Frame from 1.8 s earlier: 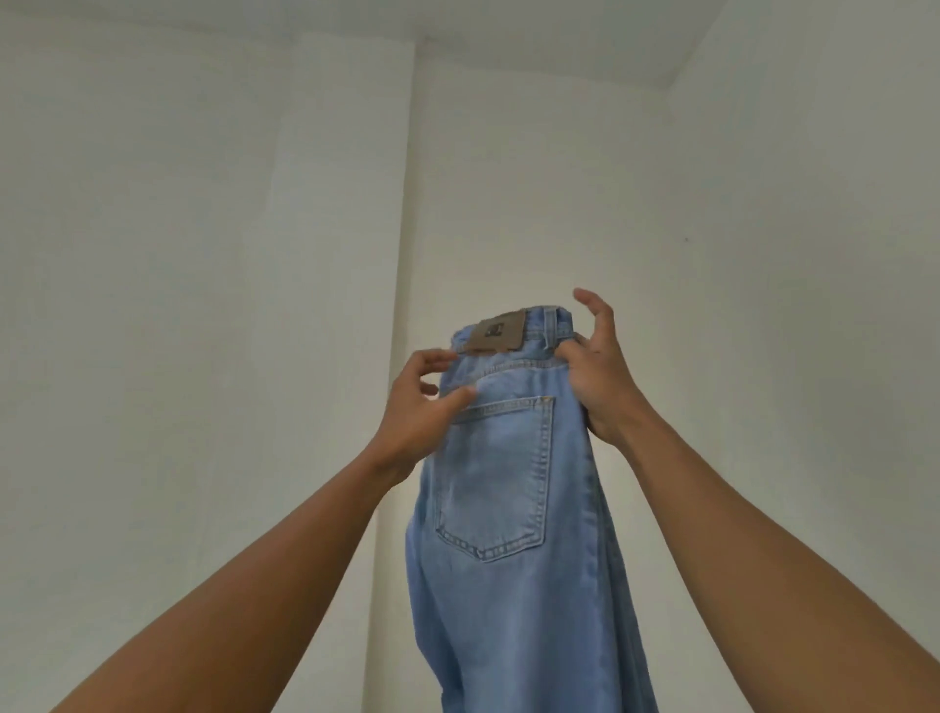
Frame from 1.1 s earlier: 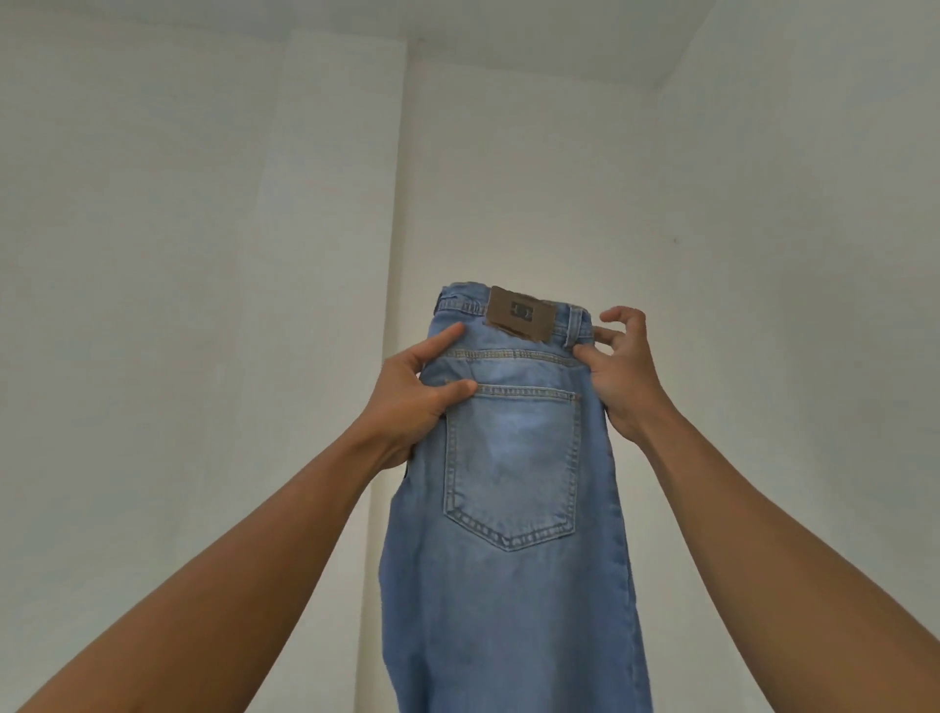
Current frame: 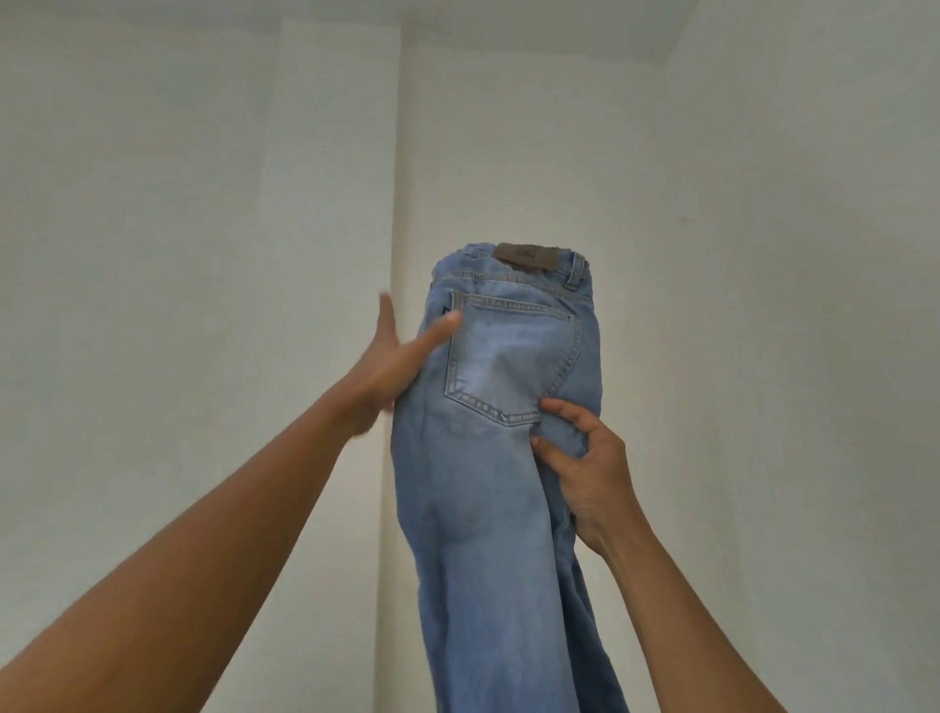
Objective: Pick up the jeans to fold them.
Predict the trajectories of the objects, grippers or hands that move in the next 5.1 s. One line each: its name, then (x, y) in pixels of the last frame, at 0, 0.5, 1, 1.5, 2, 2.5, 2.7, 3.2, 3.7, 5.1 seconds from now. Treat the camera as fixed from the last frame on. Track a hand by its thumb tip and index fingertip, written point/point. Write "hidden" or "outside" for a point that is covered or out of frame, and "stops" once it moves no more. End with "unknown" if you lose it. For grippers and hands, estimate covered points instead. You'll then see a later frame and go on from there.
light blue jeans: (502, 492) (490, 602) (470, 624) (454, 683) (432, 669) (426, 676) (436, 642) (449, 539) (452, 514) (429, 684)
left hand: (470, 316)/(383, 284) (421, 495)/(383, 432) (431, 518)/(383, 433) (390, 485)/(358, 444) (403, 529)/(381, 449) (397, 500)/(389, 444) (399, 483)/(389, 430) (424, 355)/(430, 317) (427, 322)/(430, 298) (395, 556)/(331, 488)
right hand: (525, 433)/(540, 402) (541, 492)/(540, 472) (530, 502)/(565, 443) (499, 519)/(509, 455) (508, 514)/(504, 479) (520, 491)/(509, 472) (529, 469)/(525, 451) (511, 415)/(540, 416) (503, 518)/(497, 494) (482, 612)/(498, 527)

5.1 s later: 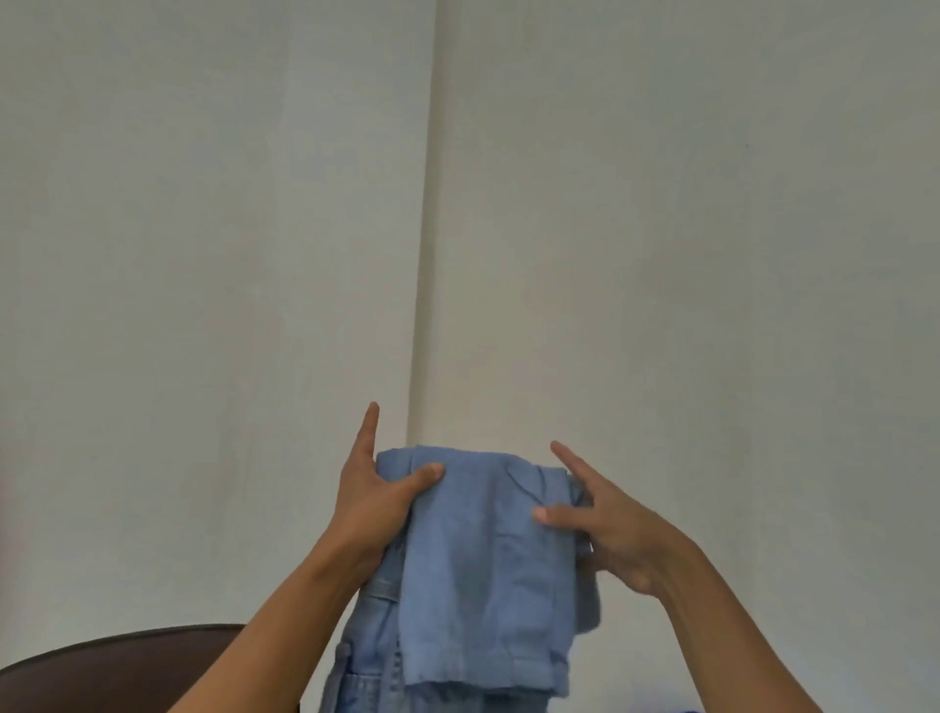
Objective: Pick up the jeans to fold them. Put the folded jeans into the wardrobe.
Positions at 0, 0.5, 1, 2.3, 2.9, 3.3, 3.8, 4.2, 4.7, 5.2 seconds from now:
light blue jeans: (473, 576) (465, 535) (466, 547) (453, 545) (453, 666) outside outside hidden hidden hidden
left hand: (442, 462)/(378, 396) (425, 465)/(397, 382) (413, 498)/(404, 401) (413, 466)/(378, 473) (418, 638)/(379, 573) (455, 707)/(450, 679) outside unknown
right hand: (527, 519)/(540, 445) (522, 471)/(547, 413) (520, 470)/(537, 430) (526, 514)/(529, 486) (502, 658)/(524, 617) outside/(571, 652) outside unknown

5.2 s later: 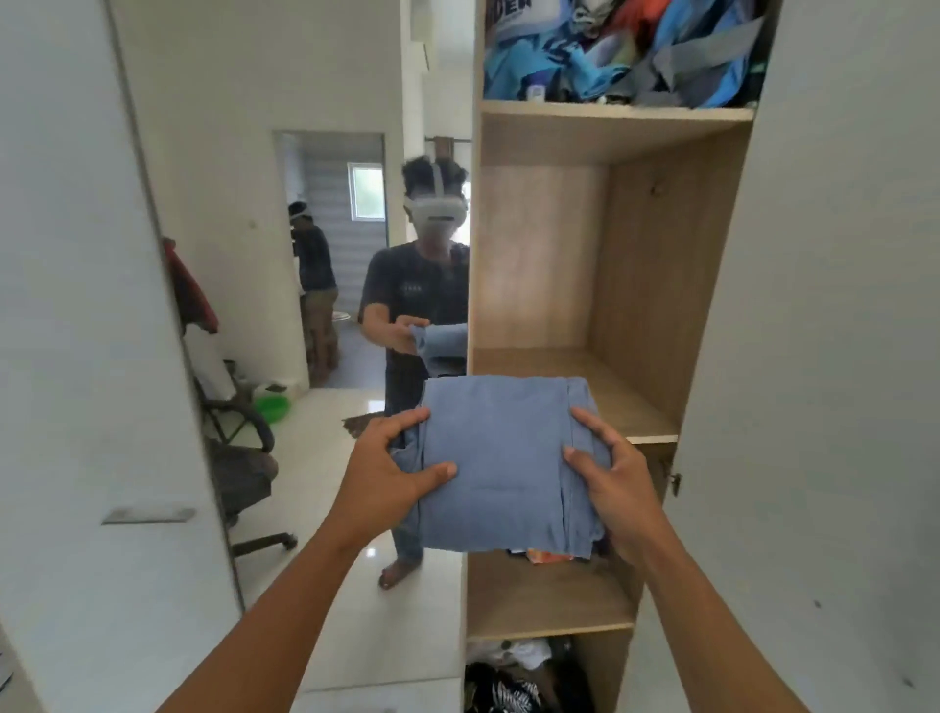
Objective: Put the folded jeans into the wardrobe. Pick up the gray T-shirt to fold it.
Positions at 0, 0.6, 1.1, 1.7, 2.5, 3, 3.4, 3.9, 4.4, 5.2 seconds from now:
light blue jeans: (504, 465) (631, 411) (567, 336) (541, 346) (539, 339) (540, 341) (548, 348) (548, 348) hidden hidden
left hand: (456, 464)/(429, 410) (599, 422)/(558, 379) (557, 341)/(526, 323) (529, 342)/(507, 343) (539, 377)/(530, 357) (540, 382)/(531, 363) (561, 406)/(547, 403) (480, 480)/(448, 474) outside unknown
right hand: (565, 447)/(571, 409) (659, 396)/(661, 374) (584, 335)/(591, 314) (555, 345)/(559, 337) (557, 360)/(558, 352) (564, 377)/(561, 359) (581, 398)/(575, 403) (493, 470)/(479, 464) outside unknown

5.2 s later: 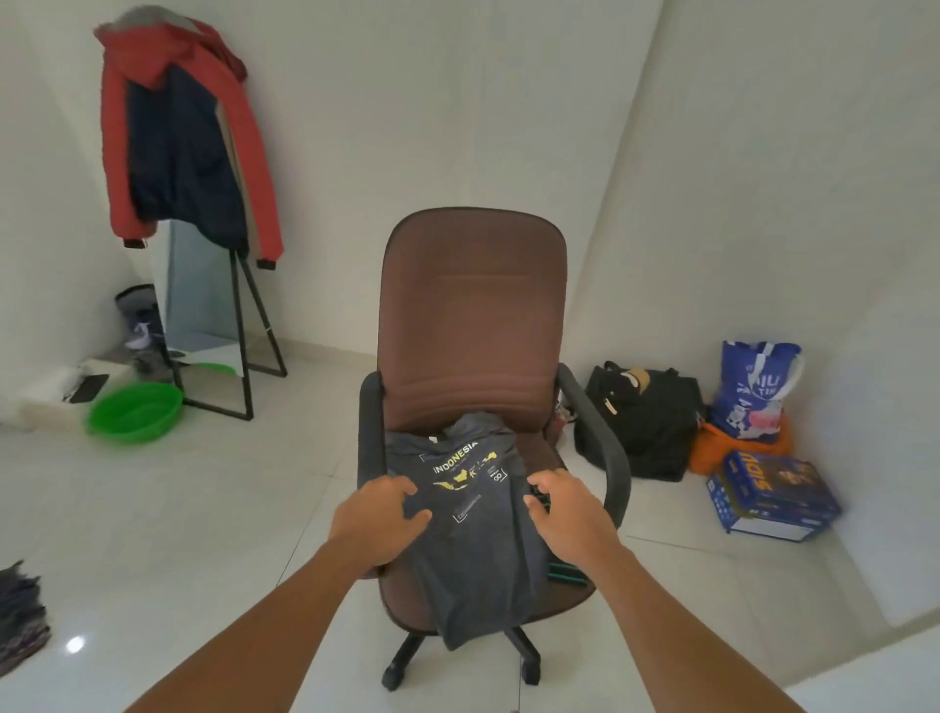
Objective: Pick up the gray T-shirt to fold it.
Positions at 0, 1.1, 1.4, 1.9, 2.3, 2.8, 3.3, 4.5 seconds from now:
gray Indonesia T-shirt: (470, 522) (470, 522) (467, 514) (465, 512) (466, 512) (469, 489) (519, 421) (856, 54)
left hand: (430, 507)/(418, 490) (439, 443)/(427, 434) (437, 454)/(423, 445) (423, 462)/(415, 451) (414, 453)/(413, 448) (422, 427)/(430, 424) (440, 339)/(451, 344) outside
right hand: (526, 492)/(528, 476) (460, 430)/(456, 424) (458, 445)/(456, 437) (477, 445)/(477, 432) (473, 440)/(463, 438) (495, 408)/(486, 407) (554, 327)/(544, 324) outside

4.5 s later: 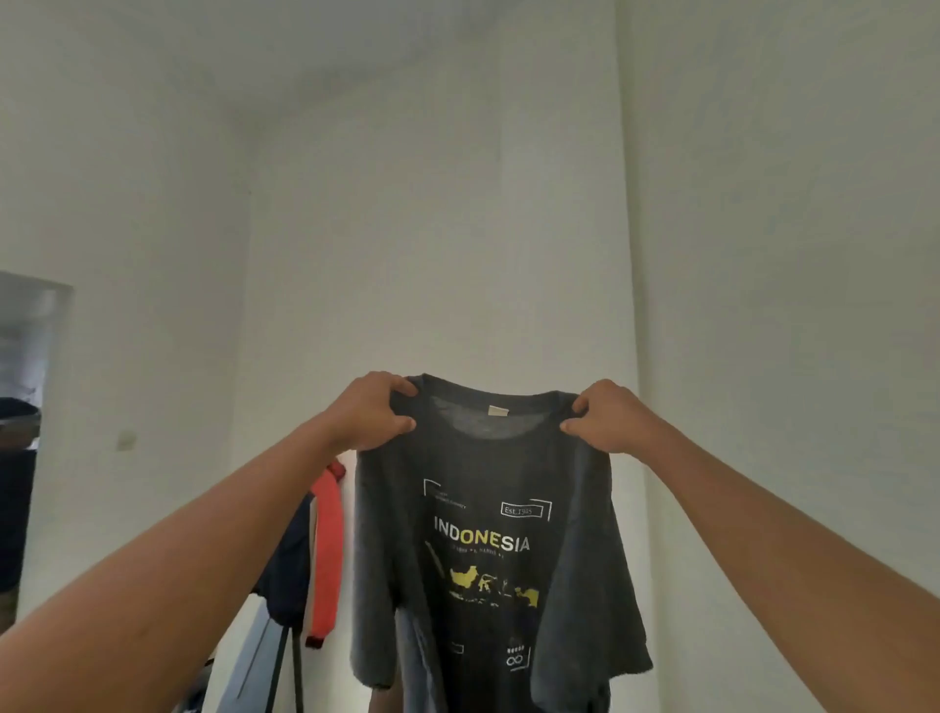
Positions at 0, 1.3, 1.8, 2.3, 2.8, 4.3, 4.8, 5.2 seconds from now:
gray Indonesia T-shirt: (492, 566) (471, 483) (462, 478) (463, 495) (479, 553) outside outside outside
left hand: (411, 421)/(414, 391) (434, 339)/(411, 325) (421, 329)/(421, 310) (420, 352)/(418, 327) (438, 407)/(435, 377) outside outside outside
right hand: (566, 424)/(579, 431) (521, 344)/(537, 323) (505, 336)/(522, 342) (508, 347)/(501, 336) (516, 393)/(513, 378) outside outside outside

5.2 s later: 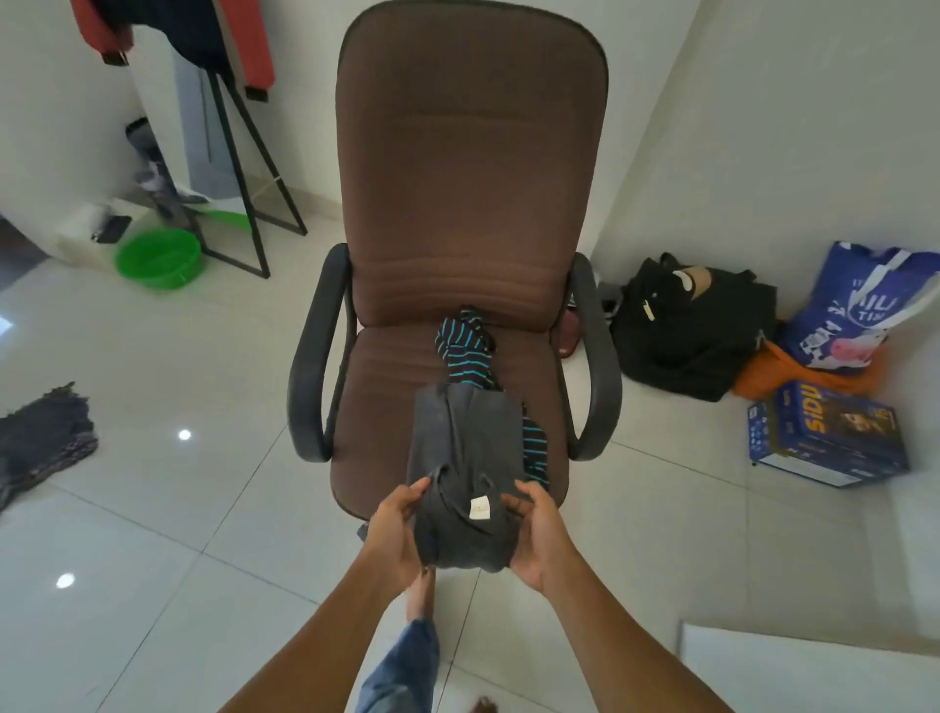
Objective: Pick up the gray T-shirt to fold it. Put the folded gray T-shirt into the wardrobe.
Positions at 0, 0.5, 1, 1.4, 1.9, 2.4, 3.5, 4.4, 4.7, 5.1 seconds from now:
gray Indonesia T-shirt: (467, 485) (462, 438) (461, 436) (462, 433) (462, 438) (457, 429) outside hidden hidden hidden
left hand: (427, 485)/(435, 493) (422, 441)/(421, 416) (421, 405)/(427, 378) (420, 406)/(416, 385) (438, 450)/(410, 434) (426, 426)/(418, 412) outside unknown
right hand: (510, 483)/(483, 494) (495, 433)/(495, 415) (503, 408)/(500, 388) (505, 406)/(510, 389) (484, 453)/(488, 450) (484, 438)/(496, 427) outside unknown

